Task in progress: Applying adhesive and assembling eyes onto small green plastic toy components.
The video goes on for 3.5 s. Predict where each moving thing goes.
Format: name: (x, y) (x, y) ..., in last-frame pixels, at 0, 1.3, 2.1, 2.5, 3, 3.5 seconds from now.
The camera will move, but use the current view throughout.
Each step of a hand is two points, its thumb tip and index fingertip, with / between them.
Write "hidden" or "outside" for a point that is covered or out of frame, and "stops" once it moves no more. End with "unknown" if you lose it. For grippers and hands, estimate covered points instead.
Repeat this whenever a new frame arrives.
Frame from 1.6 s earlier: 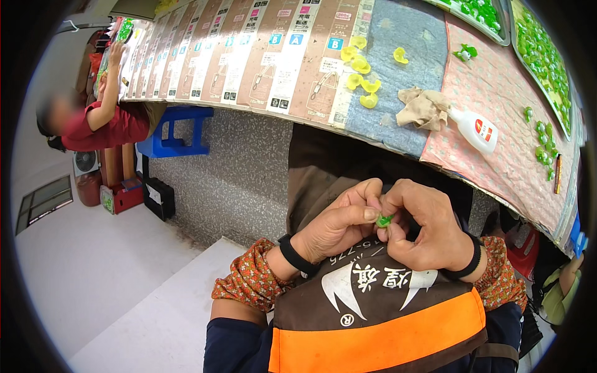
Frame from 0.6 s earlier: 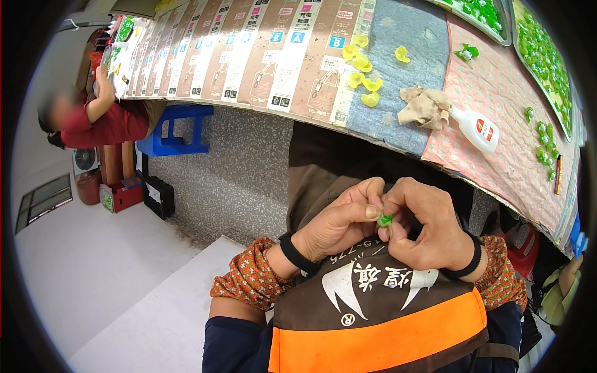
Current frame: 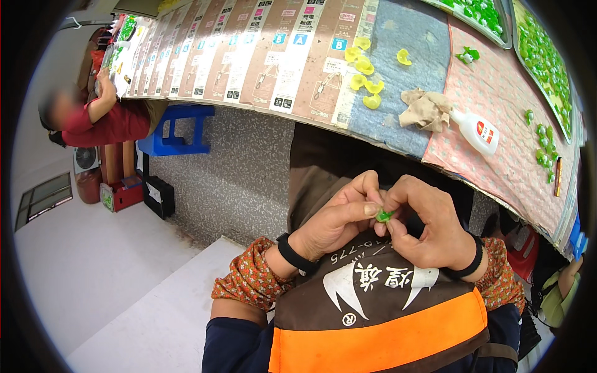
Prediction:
green plastic toy frog: (383, 216) (385, 197) (388, 200) (504, 173) hidden hidden
left hand: (375, 203)/(373, 202) (380, 212)/(381, 187) (385, 213)/(387, 187) (386, 225)/(397, 200) (388, 214)/(395, 202) (294, 198)/(288, 189)
right hand: (397, 220)/(395, 210) (394, 207)/(402, 199) (397, 209)/(403, 202) (508, 183)/(514, 183) (554, 167)/(552, 173) (338, 215)/(338, 208)

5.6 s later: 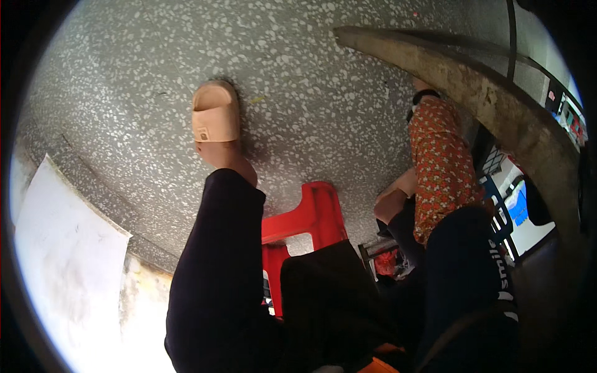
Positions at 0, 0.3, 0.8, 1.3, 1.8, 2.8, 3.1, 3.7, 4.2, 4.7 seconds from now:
green plastic toy frog: hidden hidden hidden (313, 269) outside (467, 365) (470, 356) (464, 359) stops
right hand: (409, 62)/(419, 62) (406, 63)/(416, 63) (374, 93)/(379, 95) (302, 265)/(311, 251) outside (459, 363)/(464, 357) (462, 353)/(468, 349) (485, 326)/(494, 320) (478, 341)/(485, 342) (426, 367)/(434, 368)

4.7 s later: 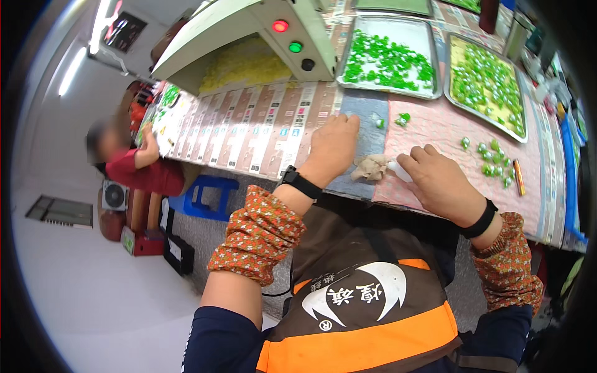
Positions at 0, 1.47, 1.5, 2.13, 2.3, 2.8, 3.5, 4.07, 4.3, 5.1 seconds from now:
white glue bottle with red label: (403, 171) (443, 184) (441, 183) (466, 177) (453, 172) (422, 159) (422, 169) (425, 170) (433, 191) (422, 199)
yellow plastic shell piece: hidden (394, 169) (399, 170) (392, 157) (390, 154) (389, 175) (397, 186) (386, 178) (385, 173) (387, 179)
crumpled beige rag: (371, 168) (410, 157) (411, 155) (404, 149) (400, 144) (385, 127) stops
left hand: (354, 134)/(353, 131) (390, 171)/(392, 161) (392, 170)/(394, 160) (388, 165)/(392, 155) (382, 156)/(383, 144) (387, 170)/(388, 167) (389, 181)/(399, 178) (376, 174)/(388, 174) (374, 169)/(385, 165) (375, 172)/(394, 170)
right hand: (416, 180)/(411, 168) (436, 189)/(441, 175) (433, 189)/(438, 175) (456, 183)/(460, 167) (438, 179)/(443, 160) (405, 167)/(412, 153) (405, 175)/(412, 166) (418, 178)/(426, 160) (422, 199)/(430, 170) (408, 210)/(418, 184)

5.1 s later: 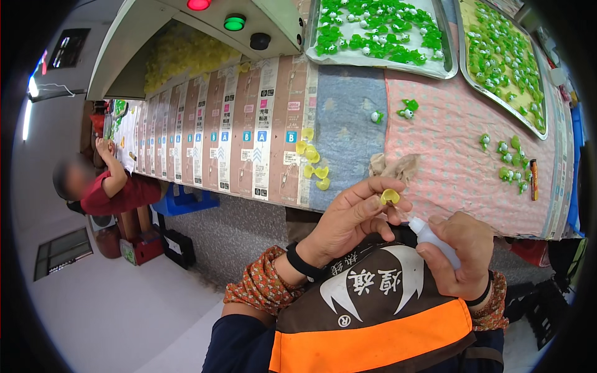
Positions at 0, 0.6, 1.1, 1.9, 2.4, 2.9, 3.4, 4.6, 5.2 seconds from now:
white glue bottle with red label: (436, 243) (433, 240) (444, 237) (436, 234) (437, 237) (427, 231) (428, 233) (483, 163) (457, 120)
yellow plastic shell piece: (390, 197) (391, 200) (388, 193) (390, 191) (380, 182) (379, 182) (381, 182) (384, 185) (382, 194)
left hand: (375, 196)/(397, 182) (377, 198)/(399, 188) (377, 197)/(396, 183) (382, 200)/(390, 181) (367, 187)/(386, 169) (368, 186)/(384, 166) (368, 189)/(380, 168) (370, 189)/(385, 171) (366, 193)/(391, 182)
right hand: (417, 249)/(432, 226) (416, 247)/(429, 222) (423, 240)/(439, 220) (419, 235)/(433, 216) (417, 240)/(434, 219) (407, 235)/(423, 213) (408, 236)/(424, 216) (470, 173)/(483, 135) (457, 132)/(461, 105)

